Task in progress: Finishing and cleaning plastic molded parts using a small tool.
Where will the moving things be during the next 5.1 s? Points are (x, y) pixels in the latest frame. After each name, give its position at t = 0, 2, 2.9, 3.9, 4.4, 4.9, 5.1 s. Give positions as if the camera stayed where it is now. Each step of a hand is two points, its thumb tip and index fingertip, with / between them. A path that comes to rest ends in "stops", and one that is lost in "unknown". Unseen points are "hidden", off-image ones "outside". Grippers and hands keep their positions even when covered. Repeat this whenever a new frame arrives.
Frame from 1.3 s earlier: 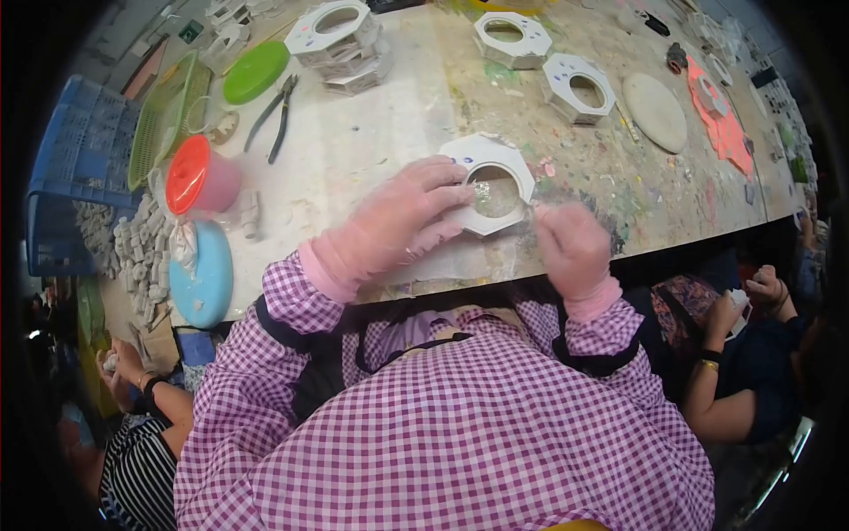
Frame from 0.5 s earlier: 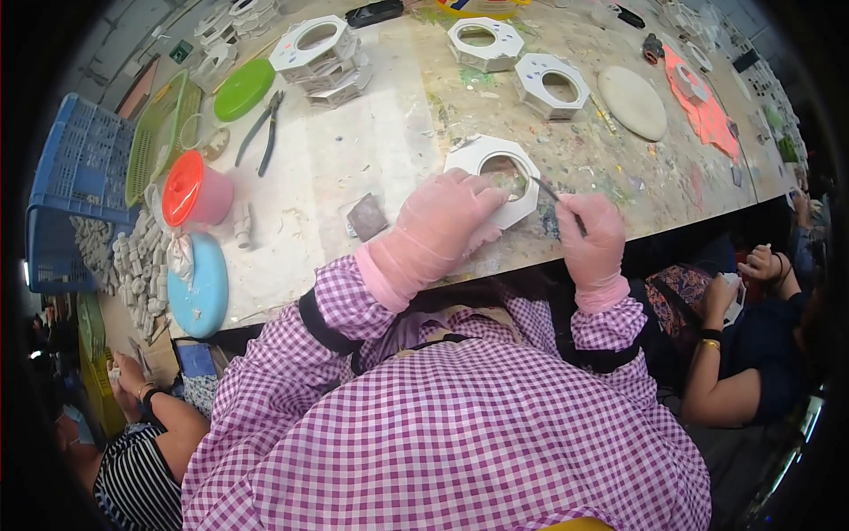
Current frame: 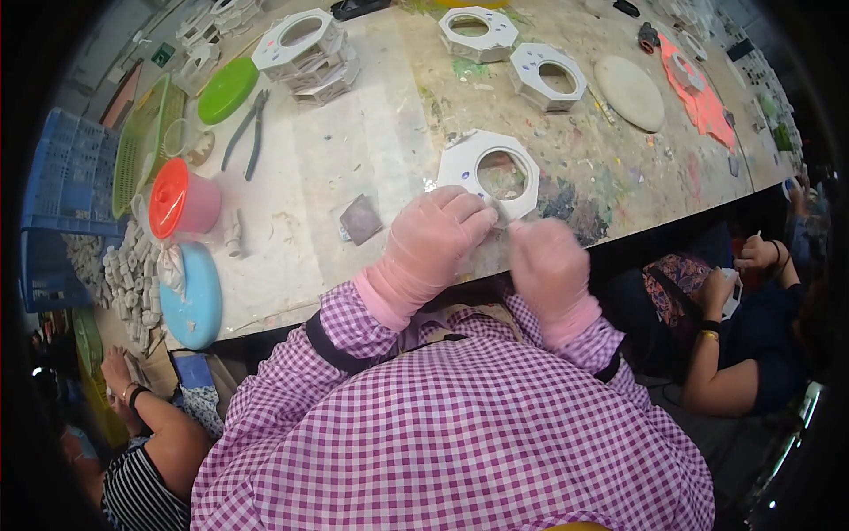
white octagonal molded frame with blue dots: (490, 177) (494, 179) (495, 186) (499, 187) (504, 186) stops
thin metal scraper blade: (504, 224) (529, 219) (538, 222) (522, 248) (499, 237) (515, 217) (519, 212)
left hand: (479, 233)/(492, 217) (454, 202)/(493, 170) (470, 240)/(492, 190) (495, 242)/(502, 192) (480, 240)/(480, 208) (482, 234)/(466, 188) (485, 235)/(464, 183)
right hand: (516, 231)/(518, 229) (536, 241)/(537, 235) (542, 250)/(541, 246) (539, 258)/(539, 254) (521, 247)/(520, 241) (518, 242)/(519, 243) (518, 240)/(518, 238)

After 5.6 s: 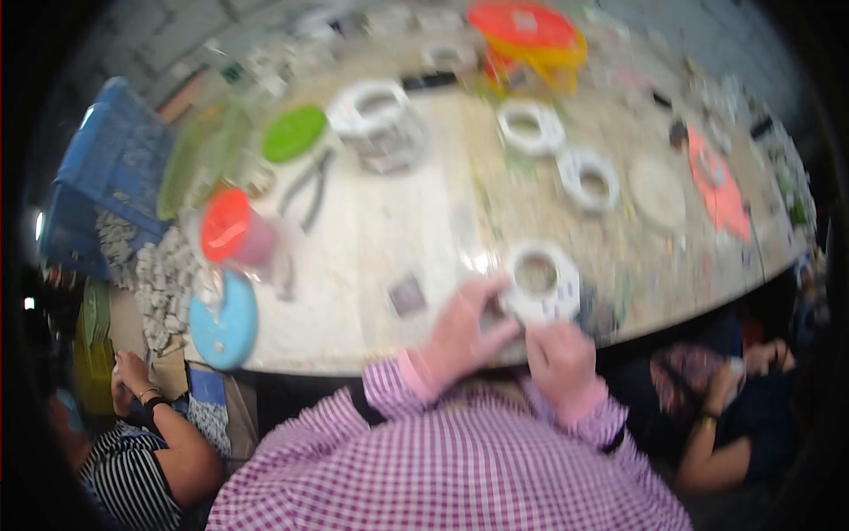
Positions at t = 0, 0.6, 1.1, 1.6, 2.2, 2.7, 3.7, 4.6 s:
thin metal scraper blade: (535, 316) (524, 322) (529, 315) (536, 309) (532, 319) (537, 313) (523, 327) (563, 312)
right hand: (531, 337)/(530, 333) (538, 333)/(538, 331) (543, 329)/(543, 329) (543, 329)/(543, 326) (540, 334)/(540, 332) (543, 335)/(542, 332) (539, 337)/(539, 336) (574, 328)/(575, 327)

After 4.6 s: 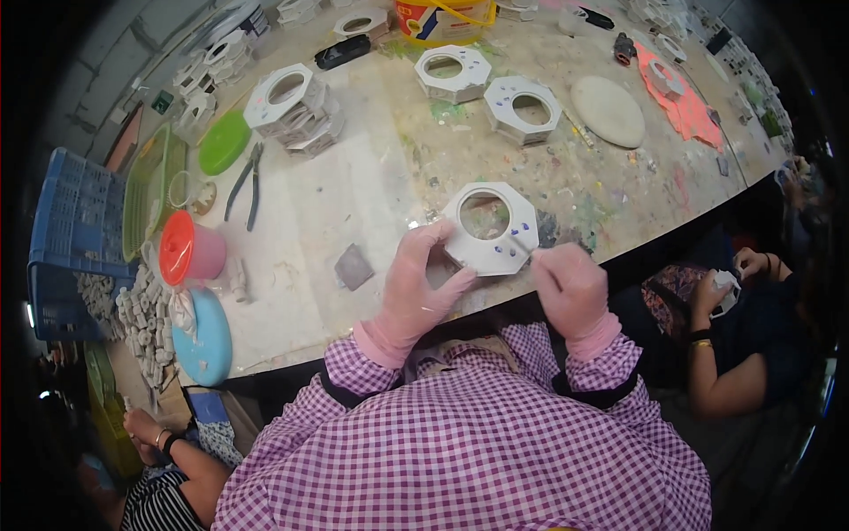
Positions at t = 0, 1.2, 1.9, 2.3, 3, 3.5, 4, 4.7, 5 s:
thin metal scraper blade: (523, 246) (530, 210) (515, 196) hidden hidden (457, 234) (462, 224) (457, 211) (459, 200)
left hand: (468, 275)/(447, 227) (488, 281)/(494, 253) (485, 282)/(494, 253) (482, 282)/(490, 259) (475, 285)/(493, 265) stops
right hand: (539, 261)/(539, 260) (545, 230)/(541, 219) (533, 212)/(531, 203) (487, 218)/(485, 211) (487, 232)/(476, 221) (483, 244)/(469, 235) (490, 237)/(480, 224) (489, 225)/(479, 215) (486, 211)/(481, 200)

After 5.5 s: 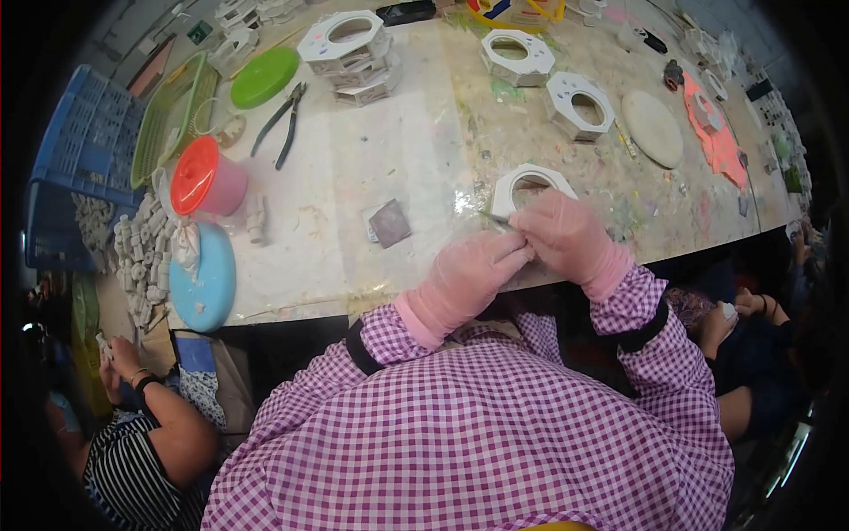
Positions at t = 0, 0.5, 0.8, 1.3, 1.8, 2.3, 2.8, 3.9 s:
white octagonal molded frame with blue dots: (533, 208) (531, 208) (533, 210) (531, 214) (535, 214) (534, 212) (537, 217) (513, 219)
thin metal scraper blade: (496, 218) (519, 217) (537, 228) (516, 251) (537, 236) (519, 249) (531, 263) (563, 252)
left hand: (509, 270)/(531, 250) (510, 270)/(533, 251) (508, 251)/(510, 222) (507, 255)/(502, 233) (506, 254)/(501, 233) (507, 256)/(498, 226) (507, 260)/(502, 236) (516, 274)/(525, 241)
right hand: (526, 218)/(518, 206) (543, 226)/(540, 218) (554, 246)/(554, 238) (534, 271)/(531, 265) (547, 258)/(548, 249) (538, 269)/(537, 263) (544, 282)/(543, 277) (566, 271)/(567, 256)

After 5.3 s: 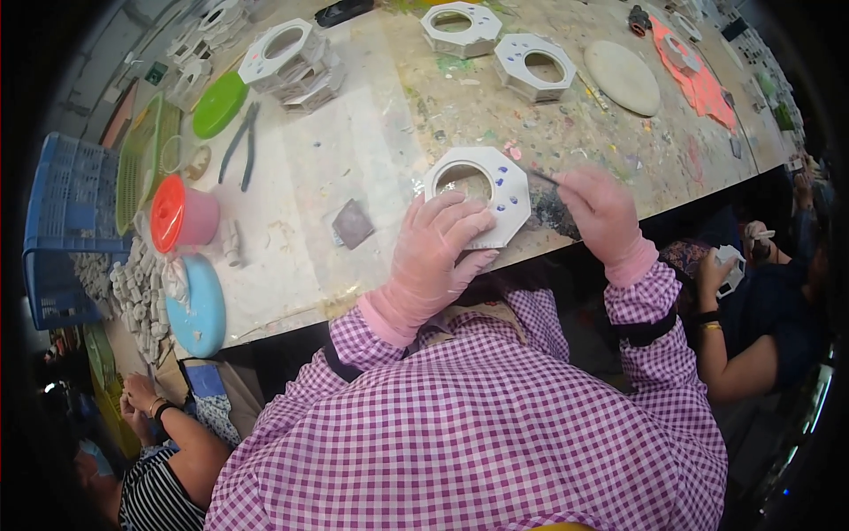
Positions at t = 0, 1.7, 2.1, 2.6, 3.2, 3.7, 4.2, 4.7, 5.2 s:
white octagonal molded frame with blue dots: (478, 196) (472, 198) (468, 192) (458, 193) (466, 193) (463, 198) (458, 201) stops
thin metal scraper blade: (544, 177) (584, 160) stops
small gray sandpaper square: (352, 224) (411, 181) (419, 188) (420, 219) (400, 185) (411, 198) (435, 155) (443, 155) (420, 182)
left hand: (487, 257)/(491, 217) (428, 189)/(421, 171) (431, 199)/(430, 185) (421, 216)/(421, 202) (421, 187)/(419, 176) (421, 185)/(419, 177) (434, 167)/(431, 147) (445, 163)/(442, 142) (432, 178)/(429, 161)
right hand: (566, 197)/(559, 181) (469, 255)/(471, 231) (469, 226)/(484, 179) (459, 221)/(487, 161) (483, 198)/(478, 160) (485, 199)/(476, 161) (485, 202)/(478, 158) stops

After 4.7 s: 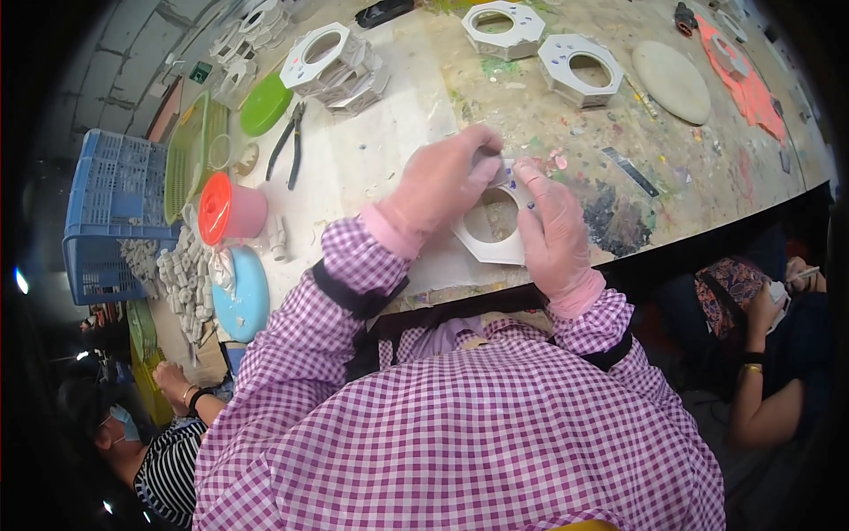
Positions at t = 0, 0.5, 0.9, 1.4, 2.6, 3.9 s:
white octagonal molded frame with blue dots: (500, 211) (496, 211) (495, 213) (499, 213) (512, 224) (492, 230)
small gray sandpaper square: (487, 162) (463, 188) (466, 188) (435, 212) (481, 178) hidden
left hand: (489, 170)/(487, 148) (476, 184)/(473, 167) (478, 182)/(474, 170) (446, 213)/(442, 207) (484, 179)/(481, 167) (471, 177)/(474, 162)
right hand: (527, 213)/(520, 166) (526, 214)/(523, 164) (526, 215)/(522, 165) (526, 215)/(524, 163) (509, 185)/(505, 164) (494, 186)/(495, 168)

